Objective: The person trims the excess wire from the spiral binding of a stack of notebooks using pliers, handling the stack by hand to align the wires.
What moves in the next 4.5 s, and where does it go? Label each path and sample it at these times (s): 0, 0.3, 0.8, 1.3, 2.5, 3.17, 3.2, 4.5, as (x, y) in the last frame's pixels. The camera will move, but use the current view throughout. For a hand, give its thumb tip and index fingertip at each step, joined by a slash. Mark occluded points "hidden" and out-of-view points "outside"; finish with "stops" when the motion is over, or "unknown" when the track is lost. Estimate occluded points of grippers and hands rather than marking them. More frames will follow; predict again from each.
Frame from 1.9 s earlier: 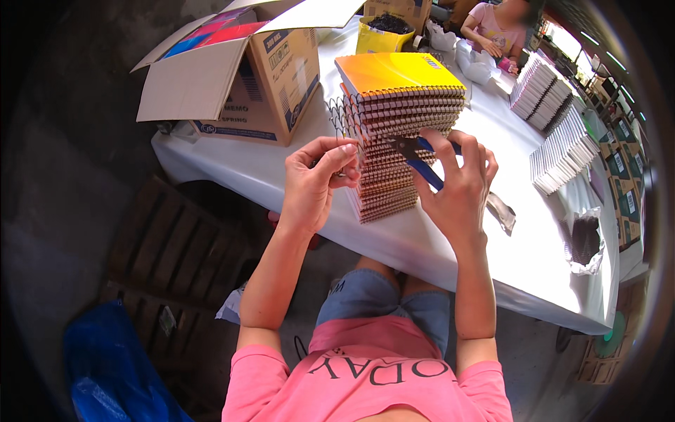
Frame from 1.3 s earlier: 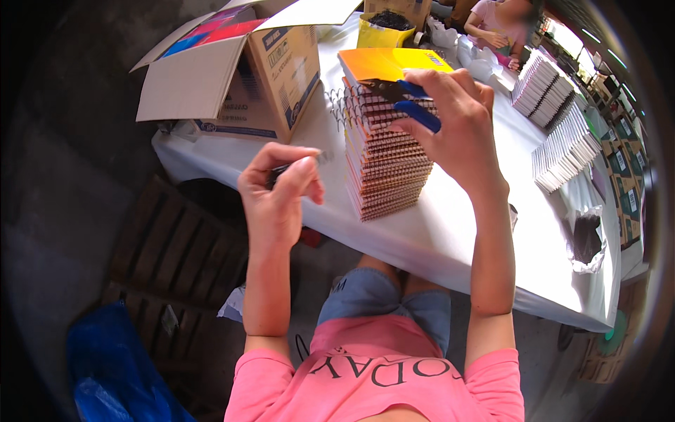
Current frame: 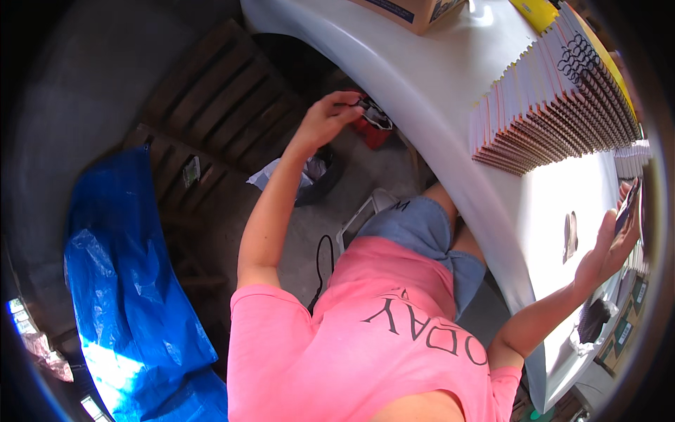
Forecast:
blue-handled cutting pliers: (629, 206) (632, 215) (619, 209) (595, 209) (571, 154) (559, 137) (558, 137) (572, 142)
bunch of black wire offcuts: (358, 103) (379, 132) (412, 162) (402, 206) (512, 64) (505, 68) (505, 68) (512, 76)
left hand: (361, 111)/(357, 96) (394, 141)/(390, 124) (431, 177)/(428, 156) (420, 218)/(419, 202) (552, 76)/(523, 25) (549, 81)/(539, 46) (548, 80)/(540, 46) (553, 86)/(541, 31)
right hand: (616, 210)/(634, 190) (626, 219)/(637, 199) (612, 221)/(622, 197) (590, 223)/(598, 198) (552, 160)/(588, 134) (540, 142)/(571, 133) (540, 143)/(571, 135) (557, 138)/(575, 131)

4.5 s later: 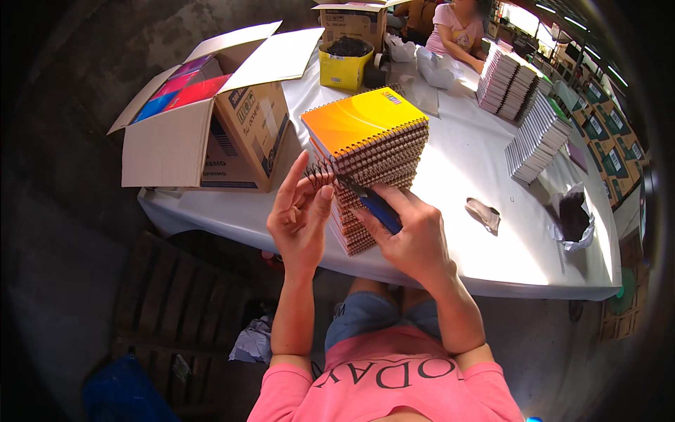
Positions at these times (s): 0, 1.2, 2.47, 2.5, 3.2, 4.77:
blue-handled cutting pliers: (373, 202) (371, 191) (435, 200) (436, 201) (405, 254) (382, 193)
bunch of black wire offcuts: (298, 214) (304, 197) (254, 304) (256, 313) hidden hidden
left hand: (328, 189)/(301, 154) (327, 171)/(322, 157) (242, 295)/(247, 291) (243, 305)/(248, 300) (285, 238)/(255, 202) (357, 186)/(338, 127)
right hand: (357, 216)/(373, 189) (363, 210)/(378, 176) (424, 214)/(429, 183) (425, 215)/(429, 185) (400, 267)/(403, 237) (373, 211)/(382, 177)

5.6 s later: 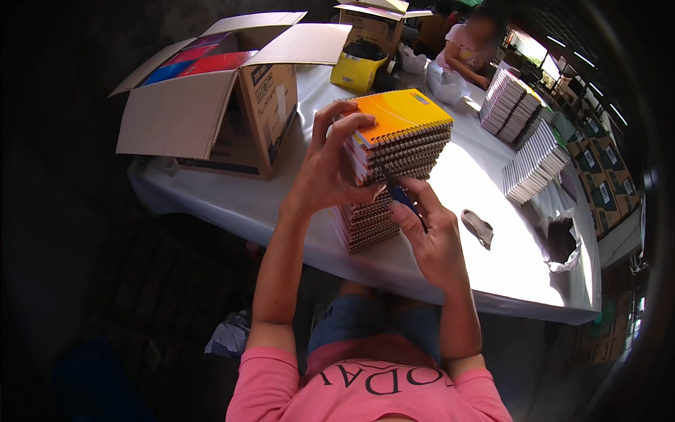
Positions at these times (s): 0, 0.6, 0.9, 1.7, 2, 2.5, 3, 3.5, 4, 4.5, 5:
blue-handled cutting pliers: (397, 192) (385, 204) (392, 204) (393, 203) (387, 203) (390, 207) (377, 217) (380, 217) (383, 220) (378, 218) (385, 222)
left hand: (372, 185)/(371, 119) (371, 184)/(367, 118) (372, 186)/(365, 115) (375, 193)/(364, 115) (372, 192)/(363, 114) (374, 198)/(363, 113) (367, 209)/(361, 113) (360, 208)/(357, 109) (358, 206)/(356, 107) stops
right hand: (399, 203)/(394, 186) (394, 210)/(383, 196) (387, 215)/(400, 179) (386, 217)/(400, 182) (384, 216)/(393, 183) (384, 222)/(393, 194) (380, 229)/(377, 206) (376, 226)/(386, 194) (376, 231)/(387, 202) (374, 230)/(382, 200) (380, 231)/(393, 203)

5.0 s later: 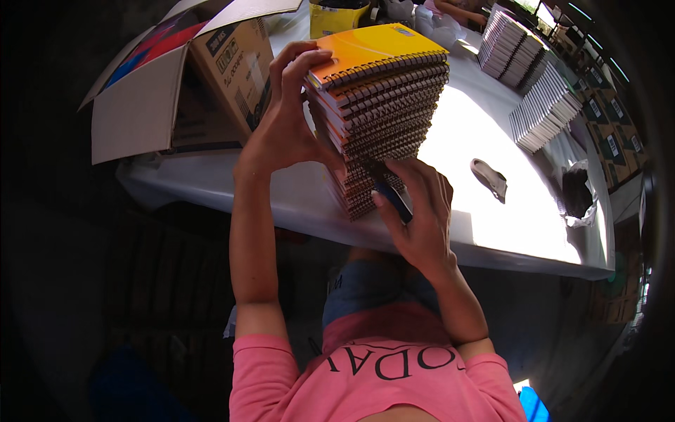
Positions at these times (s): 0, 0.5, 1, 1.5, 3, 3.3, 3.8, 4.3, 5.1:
blue-handled cutting pliers: (384, 185) (371, 186) (371, 195) (374, 201) (374, 205) (368, 212) (368, 209) (360, 222) (363, 216)
left hand: (347, 171)/(322, 50) (349, 172)/(325, 51) (346, 176)/(309, 41) (341, 173)/(303, 41) unknown
right hand: (380, 195)/(391, 161) (370, 205)/(377, 176) (369, 206)/(369, 188) (368, 207)/(380, 174) (369, 212)/(380, 179) (368, 212)/(368, 205) (361, 217)/(373, 186) (358, 224)/(360, 207) (358, 221)/(364, 203)

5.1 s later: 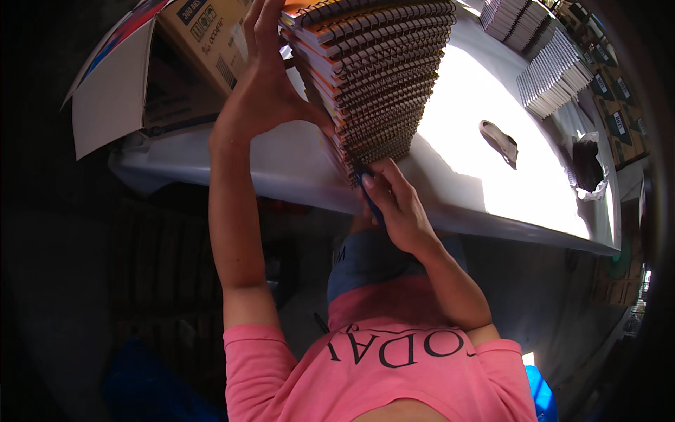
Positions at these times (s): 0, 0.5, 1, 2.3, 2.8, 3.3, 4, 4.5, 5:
blue-handled cutting pliers: (366, 181) (376, 183) (382, 183) (376, 187) (365, 199) (375, 190) (368, 191) (374, 193) (381, 192)
right hand: (360, 187)/(366, 167) (370, 187)/(380, 157) (376, 190)/(387, 167) (367, 195)/(375, 176) (364, 190)/(361, 186) (367, 198)/(381, 174) (363, 202)/(364, 189) (370, 202)/(378, 181) (373, 200)/(376, 185)

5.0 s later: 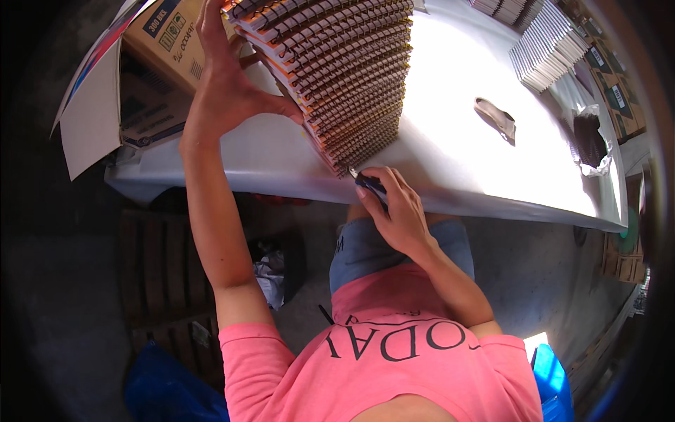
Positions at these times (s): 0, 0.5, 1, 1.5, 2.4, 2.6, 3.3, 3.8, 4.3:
blue-handled cutting pliers: (367, 183) (346, 188) (353, 191) (361, 190) (359, 194) (355, 192) (412, 183) (493, 161) (493, 161)
stack of yellow-orange spiral notebooks: (332, 70) (332, 70) (332, 70) (332, 70) (332, 70) (332, 70) (332, 70) (323, 58) (340, 63)
left hand: (305, 112)/outside (298, 124)/outside (298, 120)/outside unknown
right hand: (361, 190)/(364, 174) (351, 192)/(355, 183) (360, 197)/(368, 175) (366, 195)/(371, 179) (365, 202)/(370, 181) (361, 201)/(366, 180) (409, 187)/(418, 171) (400, 171)/(402, 146) (389, 120)/(362, 117)

